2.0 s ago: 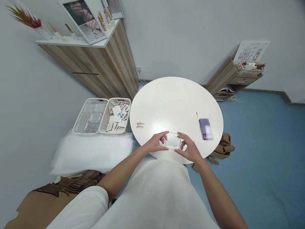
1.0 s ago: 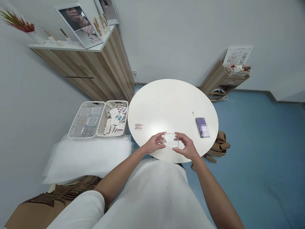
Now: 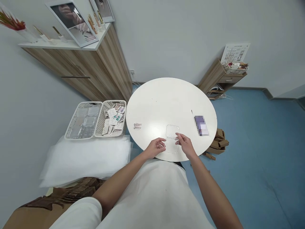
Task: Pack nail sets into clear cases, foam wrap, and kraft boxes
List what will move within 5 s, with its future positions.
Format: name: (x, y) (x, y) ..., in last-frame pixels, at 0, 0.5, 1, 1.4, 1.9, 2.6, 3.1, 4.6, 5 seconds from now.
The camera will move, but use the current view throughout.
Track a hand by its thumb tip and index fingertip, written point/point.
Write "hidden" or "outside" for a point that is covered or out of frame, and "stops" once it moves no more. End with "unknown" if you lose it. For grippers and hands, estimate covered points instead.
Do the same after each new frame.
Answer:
clear plastic hinged case: (172, 140) (170, 138) (172, 137) (171, 137) (171, 136) (171, 134) (172, 131) stops
left hand: (167, 149)/(166, 142) (166, 147)/(165, 141) (167, 144)/(166, 139) (167, 144)/(166, 138) (168, 147)/(163, 140) (170, 145)/(166, 141) (170, 141)/(166, 137) (137, 134)/(135, 128) (136, 132)/(133, 123)
right hand: (179, 136)/(175, 135) (178, 147)/(178, 140) (174, 148)/(176, 139) (173, 147)/(175, 139) (175, 148)/(176, 141) (175, 145)/(176, 140) (176, 141)/(176, 136) (156, 137)/(157, 131) (144, 133)/(144, 126)

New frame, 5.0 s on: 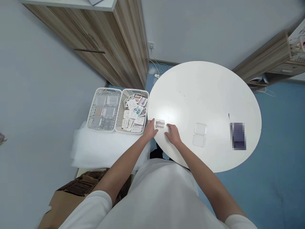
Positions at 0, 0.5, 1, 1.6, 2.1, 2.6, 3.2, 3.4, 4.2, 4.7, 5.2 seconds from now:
clear plastic hinged case: (200, 135) (200, 135) (200, 135) (200, 135) (200, 135) (200, 135) (200, 135) (200, 135) (200, 135) (207, 142) (220, 150)
card of press-on nails: (160, 124) (160, 125) (161, 126) (180, 140) (197, 147) (199, 145) (199, 140) (199, 141) (198, 140) (205, 147) (218, 156)
left hand: (158, 130)/(155, 119) (157, 129)/(157, 120) (157, 131)/(158, 121) (174, 144)/(178, 133) (192, 152)/(194, 141) (195, 150)/(195, 139) (193, 145)/(194, 135) (193, 145)/(195, 135) (194, 145)/(190, 136) (201, 148)/(196, 141) (212, 153)/(207, 147)
right hand: (167, 133)/(167, 125) (164, 129)/(165, 121) (164, 131)/(165, 122) (182, 146)/(185, 135) (199, 153)/(201, 142) (201, 151)/(202, 140) (201, 146)/(202, 136) (201, 146)/(201, 136) (202, 145)/(203, 135) (209, 152)/(209, 141) (223, 160)/(222, 147)

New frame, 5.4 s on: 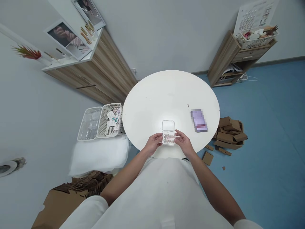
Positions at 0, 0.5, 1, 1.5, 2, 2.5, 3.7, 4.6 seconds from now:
clear plastic hinged case: (168, 133) (171, 136) (170, 139) (165, 138) (158, 136) (141, 134) (128, 121) (127, 121)
card of press-on nails: (168, 138) (170, 144) (169, 140) (165, 138) (158, 136) (141, 134) (128, 121) (127, 121)
left hand: (163, 137)/(164, 135) (165, 141)/(166, 139) (163, 139)/(164, 138) (158, 137)/(161, 136) (155, 141)/(156, 139) (138, 138)/(139, 134) (131, 129)/(124, 123) (133, 145)/(129, 139)
right hand: (175, 140)/(176, 131) (179, 134)/(177, 130) (180, 134)/(175, 131) (172, 140)/(172, 132) (162, 140)/(165, 131) (144, 136)/(148, 129) (130, 126)/(136, 120) (133, 142)/(139, 133)

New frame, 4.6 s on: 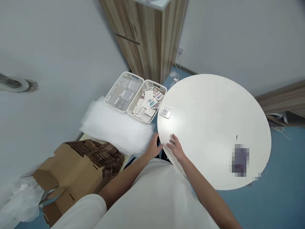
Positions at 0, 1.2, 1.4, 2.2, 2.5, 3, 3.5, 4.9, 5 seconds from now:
white foam wrap sheet: (118, 128) (118, 128) (118, 128) (116, 126) (114, 126) (115, 129) (114, 132) (197, 147) (198, 147)
left hand: (163, 144)/(159, 133) (126, 170)/(125, 160) (129, 163)/(128, 154) (127, 131)/(126, 131) (122, 131)/(124, 131) (116, 135)/(120, 137) (121, 146)/(119, 142) (182, 150)/(181, 152) (183, 149)/(182, 150)
right hand: (168, 143)/(173, 133) (136, 168)/(138, 159) (135, 161)/(137, 154) (130, 138)/(126, 130) (127, 139)/(120, 134) (119, 127)/(121, 119) (126, 131)/(118, 128) (213, 161)/(215, 152) (212, 159)/(214, 150)

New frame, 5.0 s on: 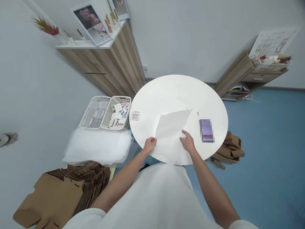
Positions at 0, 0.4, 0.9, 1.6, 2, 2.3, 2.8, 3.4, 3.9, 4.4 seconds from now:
clear plastic hinged case: (135, 116) (135, 116) (135, 116) (135, 116) (135, 116) (136, 116) (149, 123) (173, 136) stops
card of press-on nails: (135, 116) (135, 116) (135, 116) (135, 116) (135, 116) (136, 116) (149, 123) (173, 136) stops
left hand: (157, 140)/(157, 141) (159, 137)/(159, 138) (163, 141)/(162, 134) (155, 138)/(154, 130) (138, 127)/(132, 118) (138, 128)/(134, 119) (146, 134)/(145, 124) (166, 148)/(169, 138) (168, 149)/(170, 139) (163, 155)/(165, 146)
right hand: (182, 138)/(182, 130) (181, 138)/(182, 130) (178, 139)/(176, 133) (172, 142)/(172, 135) (142, 131)/(144, 124) (137, 126)/(140, 119) (150, 130)/(152, 124) (178, 146)/(176, 141) (178, 148)/(174, 142) (174, 151)/(173, 151)

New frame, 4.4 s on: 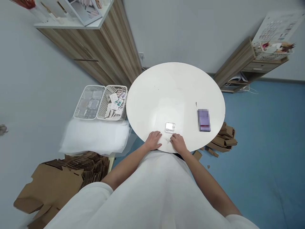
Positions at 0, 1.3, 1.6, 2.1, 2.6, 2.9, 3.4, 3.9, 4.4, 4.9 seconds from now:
white foam wrap sheet: (168, 123) (170, 120) (170, 121) (167, 126) (169, 125) (169, 125) (171, 126) (168, 128) stops
left hand: (161, 145)/(163, 136) (161, 136)/(168, 131) (165, 137)/(170, 129) (164, 140)/(166, 137) (160, 131)/(161, 127) (159, 126)/(157, 127) (164, 131)/(166, 124) (164, 138)/(168, 132) (160, 143)/(166, 135) (160, 144)/(166, 136)
right hand: (171, 141)/(170, 141) (173, 135)/(168, 133) (169, 139)/(168, 132) (170, 143)/(168, 138) (171, 133)/(171, 130) (174, 131)/(173, 128) (177, 132)/(180, 126) (175, 138)/(181, 136) (172, 136)/(178, 132) (173, 134)/(173, 135)

